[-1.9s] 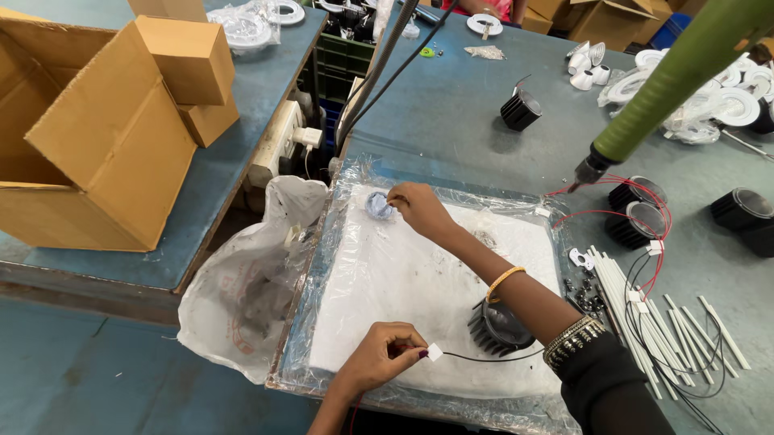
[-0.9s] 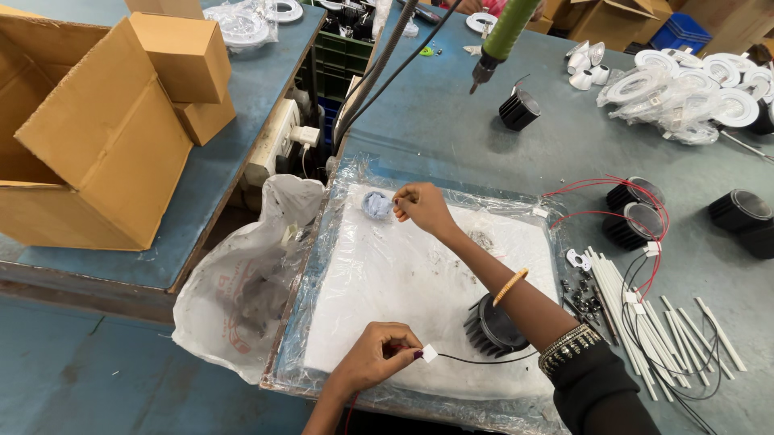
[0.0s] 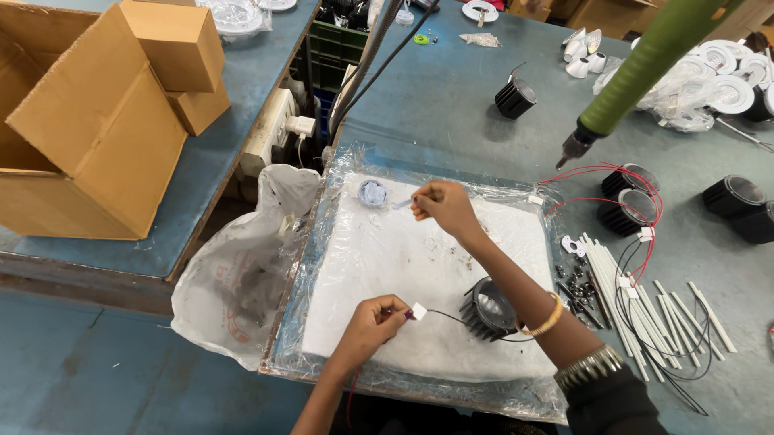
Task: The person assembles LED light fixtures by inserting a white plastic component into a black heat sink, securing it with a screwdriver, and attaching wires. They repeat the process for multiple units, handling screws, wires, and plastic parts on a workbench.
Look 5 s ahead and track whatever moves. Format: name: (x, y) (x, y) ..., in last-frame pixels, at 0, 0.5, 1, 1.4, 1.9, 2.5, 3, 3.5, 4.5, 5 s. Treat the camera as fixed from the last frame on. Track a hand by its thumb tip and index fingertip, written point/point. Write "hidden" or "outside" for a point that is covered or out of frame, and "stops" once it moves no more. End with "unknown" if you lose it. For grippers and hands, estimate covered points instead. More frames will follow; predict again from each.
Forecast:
LED chip with red and black wires: (418, 312) (420, 308) (418, 309) (418, 310) (417, 314) (416, 313) (417, 313) (416, 316) (505, 304) (503, 302)
thin paste applicator stick: (404, 203) (433, 302) (432, 317) (427, 320) (427, 325) (399, 248) (381, 200) (386, 201) (397, 202) (397, 202)
left hand: (407, 316)/(410, 320) (405, 315)/(414, 316) (405, 312)/(414, 318) (404, 313)/(414, 315) (404, 313)/(411, 319) (401, 313)/(410, 318) (400, 315)/(409, 320) (399, 317)/(410, 316) (482, 304)/(475, 301) (484, 300)/(480, 293)
right hand: (416, 196)/(413, 197) (453, 313)/(448, 302) (441, 335)/(442, 322) (432, 343)/(433, 329) (437, 351)/(435, 336) (459, 288)/(454, 282) (388, 201)/(387, 197) (451, 318)/(439, 291) (541, 332)/(506, 308) (537, 330)/(496, 307)

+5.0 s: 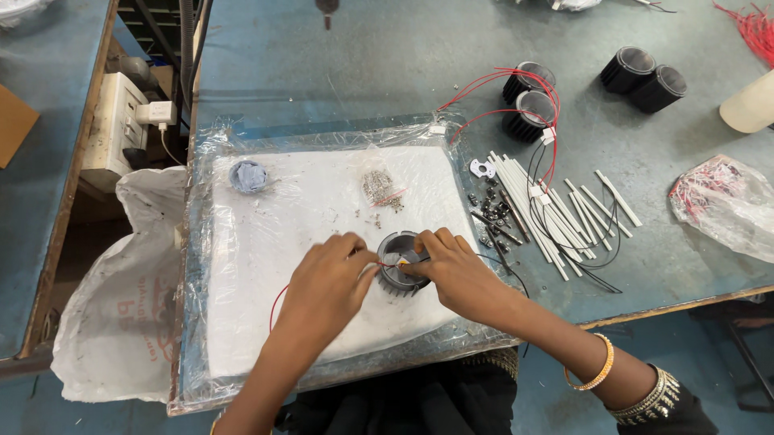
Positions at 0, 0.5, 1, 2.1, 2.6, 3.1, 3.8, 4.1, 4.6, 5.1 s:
black finned heat sink: (402, 262) (406, 263) (399, 279) (389, 324) (401, 331) (404, 332) (404, 329) stops
LED chip with red and black wires: (403, 262) (403, 263) (395, 280) (380, 322) (389, 333) stops
white plastic LED holder: (483, 168) (483, 166) (426, 199) (381, 322) (390, 332) stops
left hand: (376, 271)/(373, 263) (418, 301)/(373, 248) (415, 309)/(375, 251) (386, 375)/(353, 308) (369, 334)/(379, 309) (377, 327)/(378, 317) (374, 335)/(374, 323) (375, 334)/(378, 316) (373, 330)/(383, 313) (374, 336)/(374, 305)
right hand: (446, 277)/(401, 267) (478, 173)/(474, 150) (432, 196)/(425, 184) (401, 364)/(384, 282) (410, 363)/(392, 290) (408, 360)/(397, 287) (407, 360)/(393, 287) (407, 360)/(394, 286) (407, 361)/(392, 287) (411, 352)/(381, 288)

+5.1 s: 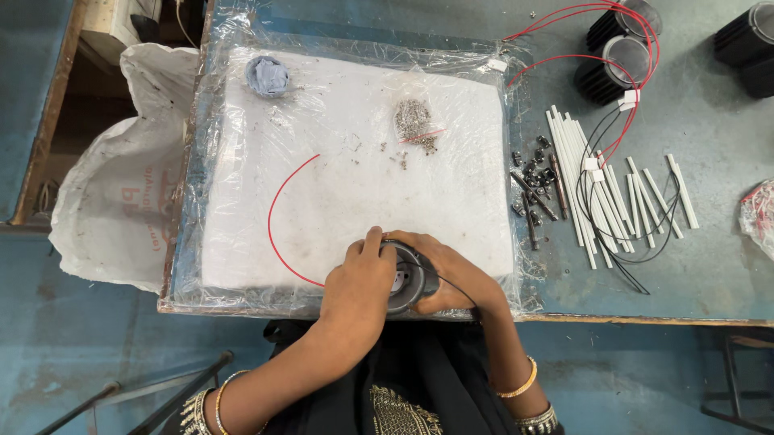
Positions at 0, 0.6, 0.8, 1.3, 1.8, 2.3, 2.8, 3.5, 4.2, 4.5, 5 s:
black finned heat sink: (408, 278) (409, 277) (409, 277) (413, 275) (413, 275) (413, 278) (404, 277) (394, 259) stops
right hand: (409, 307)/(393, 235) (407, 308)/(393, 235) (408, 308)/(395, 235) (413, 306)/(393, 233) (414, 307)/(395, 232) (410, 305)/(394, 236) (368, 313)/(404, 237) (436, 173)/(425, 164) (433, 158)/(431, 149) (432, 156)/(433, 152) (429, 164)/(426, 156)

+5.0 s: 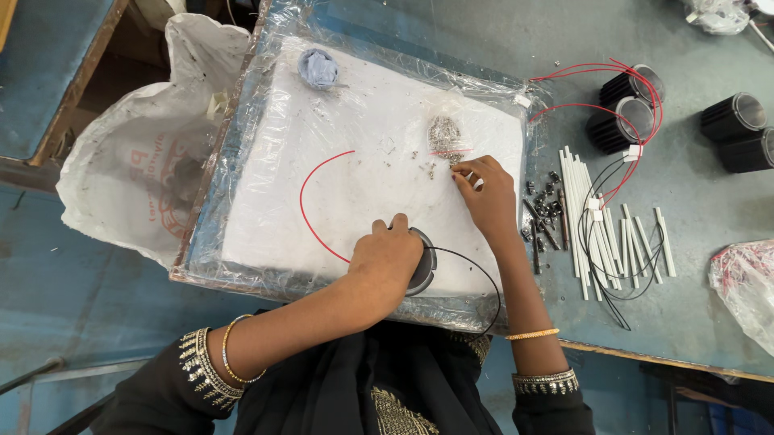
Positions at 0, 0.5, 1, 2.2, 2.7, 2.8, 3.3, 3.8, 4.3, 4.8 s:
green electric screwdriver: hidden hidden hidden hidden (602, 214) (591, 230) (562, 239) (559, 239) (563, 247) (568, 244)
small metal screw: (452, 170) (424, 246) hidden hidden hidden hidden hidden hidden hidden hidden
right hand: (456, 178)/(454, 170) (434, 255)/(434, 245) (418, 267)/(418, 258) unknown

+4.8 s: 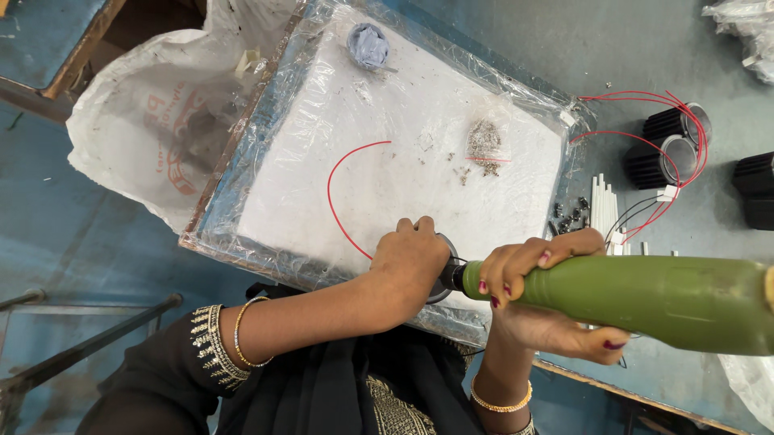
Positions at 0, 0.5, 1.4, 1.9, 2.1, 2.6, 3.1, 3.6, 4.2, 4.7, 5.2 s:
black finned heat sink: (439, 268) (438, 269) (435, 274) (430, 293) (430, 293) (430, 293) (430, 293) (430, 293) (430, 285) (431, 277) (430, 273)
green electric screwdriver: (623, 296) (616, 288) (621, 280) (642, 282) (655, 281) (670, 269) (690, 270) (676, 269) (641, 265) (616, 260) (609, 258)
left hand: (410, 283)/(424, 262) (415, 280)/(424, 262) (415, 283)/(424, 261) (441, 287)/(448, 276) (453, 285)/(454, 279) (444, 272)/(451, 265) (454, 282)/(449, 251) (453, 280)/(463, 252) (435, 267)/(471, 243) (421, 268)/(461, 240) (405, 266)/(413, 258)
right hand: (635, 353)/(553, 259) (618, 337)/(544, 253) (657, 342)/(563, 251) (764, 377)/(616, 272) outside/(643, 275) outside/(685, 261) outside/(685, 270) outside/(663, 272) (670, 332)/(570, 246) (616, 314)/(538, 242) (609, 309)/(535, 242)

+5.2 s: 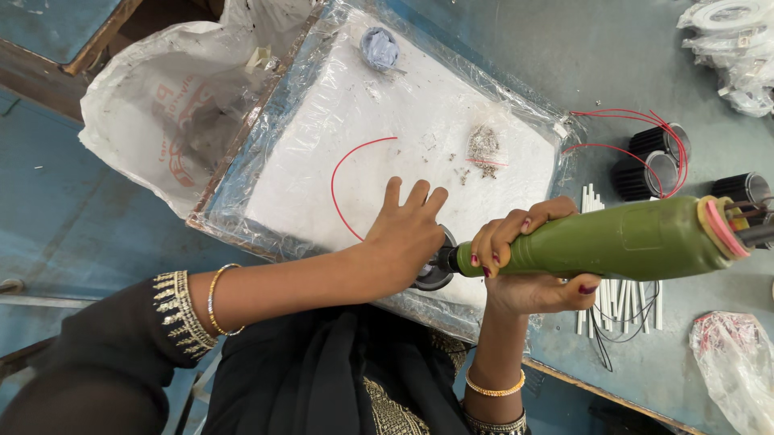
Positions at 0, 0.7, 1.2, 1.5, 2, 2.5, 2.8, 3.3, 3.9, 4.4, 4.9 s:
green electric screwdriver: (602, 243) (594, 251) (603, 247) (646, 248) (650, 236) (740, 108) (644, 20) stops
left hand: (406, 255)/(415, 247) (413, 263)/(423, 255) (414, 264)/(423, 254) (417, 264)/(418, 230) (359, 278)/(382, 227) (415, 298)/(435, 228) (413, 297)/(436, 227) (416, 295)/(431, 224) (416, 297)/(433, 225) (414, 297)/(429, 225) (417, 302)/(427, 230)
right hand: (603, 284)/(535, 228) (584, 296)/(521, 233) (607, 294)/(534, 230) (705, 308)/(594, 229) (693, 299)/(575, 222) outside/(745, 89) (475, 260)/(504, 213) (420, 281)/(431, 249) (419, 273)/(430, 254) (419, 275)/(430, 253) (431, 258)/(437, 233)

